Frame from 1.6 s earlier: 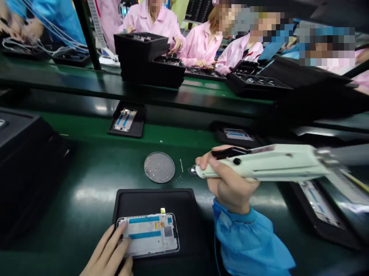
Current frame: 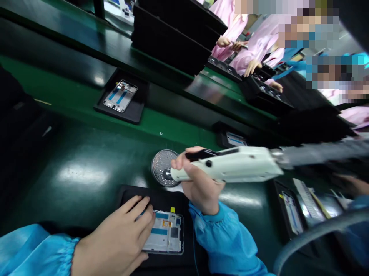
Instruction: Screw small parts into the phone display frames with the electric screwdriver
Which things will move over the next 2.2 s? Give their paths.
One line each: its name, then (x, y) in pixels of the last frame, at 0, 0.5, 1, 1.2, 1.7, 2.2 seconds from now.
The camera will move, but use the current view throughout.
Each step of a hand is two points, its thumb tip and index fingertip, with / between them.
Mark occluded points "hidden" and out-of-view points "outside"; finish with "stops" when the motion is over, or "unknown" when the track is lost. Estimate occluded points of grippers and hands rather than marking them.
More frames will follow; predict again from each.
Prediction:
white electric screwdriver: (231, 166) (283, 220) (230, 221) (228, 218) (224, 222) (233, 222)
left hand: (154, 254)/(156, 216) (157, 250)/(158, 213) (157, 250)/(159, 214) (157, 249)/(159, 214) (157, 249)/(159, 216) (157, 240)/(160, 214)
right hand: (186, 163)/(191, 152) (243, 205)/(247, 186) (180, 208)/(184, 195) (181, 206)/(183, 193) (176, 210)/(178, 200) (189, 208)/(193, 196)

